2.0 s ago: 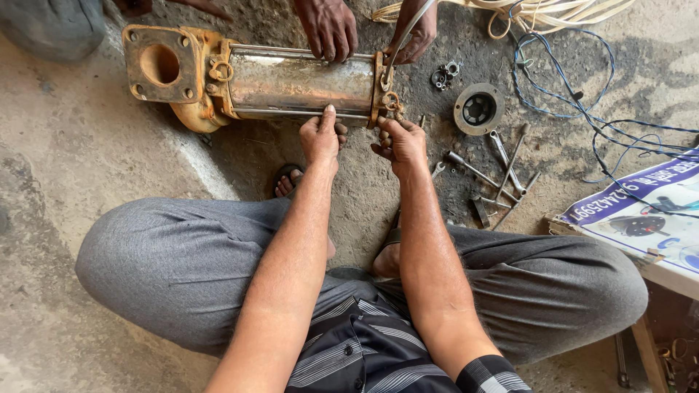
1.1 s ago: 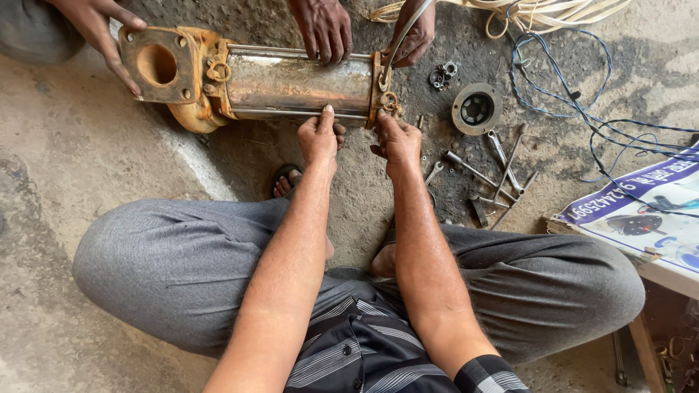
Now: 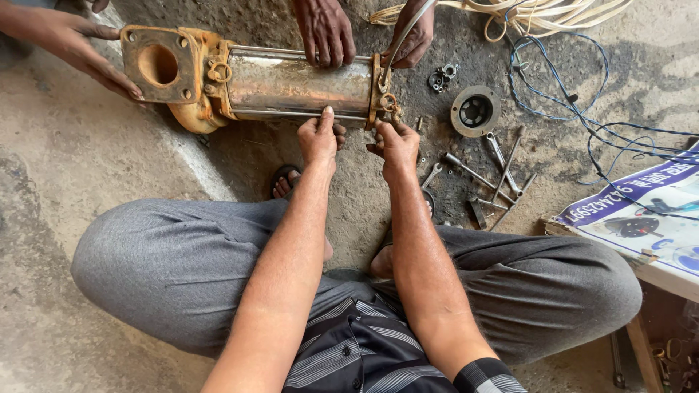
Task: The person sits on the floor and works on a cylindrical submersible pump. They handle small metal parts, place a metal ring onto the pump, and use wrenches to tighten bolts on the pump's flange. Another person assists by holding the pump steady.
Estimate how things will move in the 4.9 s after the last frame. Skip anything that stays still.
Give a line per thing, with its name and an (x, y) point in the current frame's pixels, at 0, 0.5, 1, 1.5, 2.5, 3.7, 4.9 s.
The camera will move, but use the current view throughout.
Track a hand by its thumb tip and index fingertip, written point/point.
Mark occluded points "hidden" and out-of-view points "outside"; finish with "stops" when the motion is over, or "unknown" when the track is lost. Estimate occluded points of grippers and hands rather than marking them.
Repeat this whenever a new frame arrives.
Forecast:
left hand: (331, 106)/(337, 121) (330, 108)/(337, 122) (330, 106)/(337, 121) (330, 108)/(337, 121) (330, 106)/(337, 120) (330, 106)/(340, 122) (343, 98)/(350, 118)

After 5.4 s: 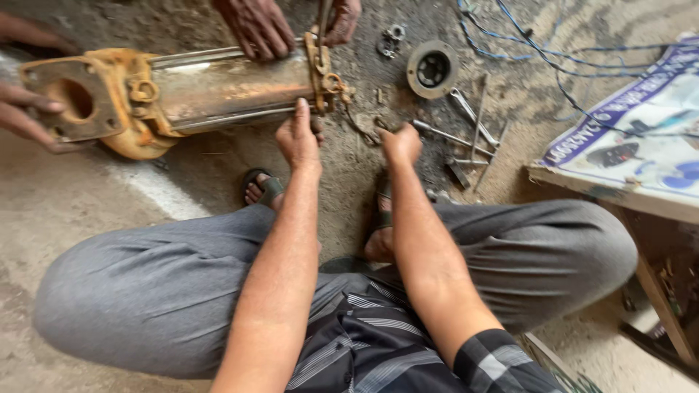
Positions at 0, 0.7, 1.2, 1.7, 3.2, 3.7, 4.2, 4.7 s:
small metal nut: hidden hidden hidden hidden (391, 37) (362, 118) (342, 121) (345, 118)
left hand: (300, 91)/(315, 116) (288, 92)/(303, 115) (346, 81)/(356, 101) outside (220, 212)/(224, 213) (121, 174)/(131, 163) (286, 116)/(293, 115) (270, 107)/(278, 92)
right hand: (374, 129)/(388, 132) (384, 143)/(402, 135) (391, 134)/(405, 132) (406, 106)/(425, 91) (385, 42)/(386, 43) (363, 102)/(358, 108) (336, 110)/(335, 104) (336, 108)/(336, 100)

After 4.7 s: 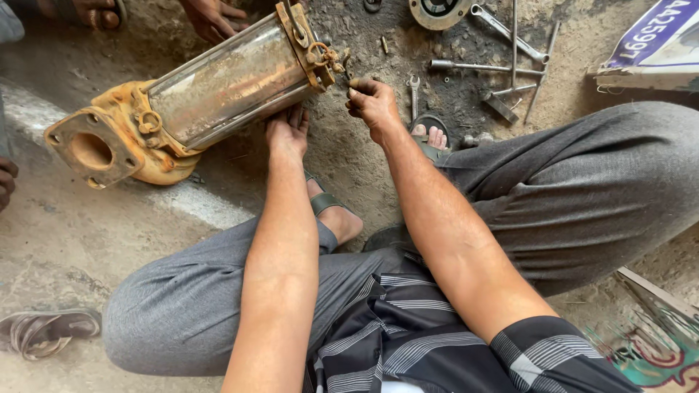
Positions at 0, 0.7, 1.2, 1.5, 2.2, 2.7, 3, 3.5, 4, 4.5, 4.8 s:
small metal nut: (349, 83) (334, 81) (330, 80) (329, 79) hidden hidden hidden hidden hidden hidden hidden
left hand: (273, 95)/(278, 76) (278, 91)/(281, 83) (280, 92)/(284, 88) (279, 94)/(284, 90) (278, 84)/(284, 75) (274, 91)/(277, 76) (270, 84)/(277, 76) (267, 83)/(276, 73) stops
right hand: (337, 75)/(336, 66) (310, 62)/(310, 52) (312, 55)/(310, 48) (312, 59)/(309, 46) (319, 61)/(314, 46) (315, 63)/(313, 51) (314, 58)/(312, 50) (318, 61)/(319, 54) (314, 66)/(312, 62) (311, 68)/(311, 69) (315, 66)/(310, 62)

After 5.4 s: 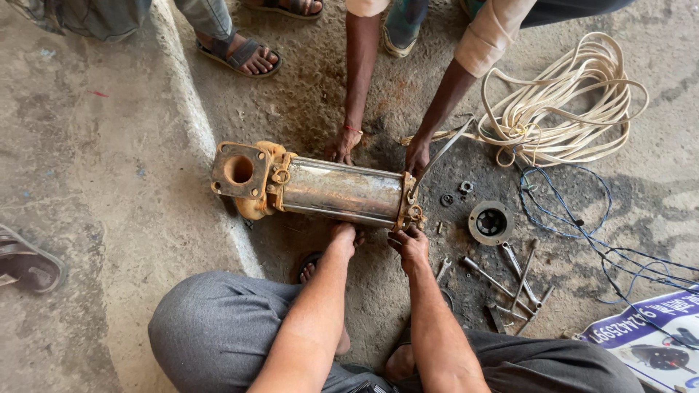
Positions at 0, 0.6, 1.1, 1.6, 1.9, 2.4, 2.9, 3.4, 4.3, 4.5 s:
left hand: (352, 209)/(360, 210) (353, 209)/(360, 209) (353, 210)/(361, 211) (352, 210)/(360, 210) (352, 211)/(359, 211) (353, 211)/(362, 211) (353, 212)/(361, 211) (354, 210)/(363, 210) (368, 215)/(371, 211) (366, 215)/(368, 212)
right hand: (393, 221)/(393, 214) (395, 222)/(395, 213) (397, 220)/(397, 217) (394, 225)/(398, 215) (399, 222)/(398, 219) (396, 222)/(397, 213) (398, 221)/(396, 212) (398, 215)/(396, 212) (411, 220)/(409, 216) (406, 218)/(406, 214)

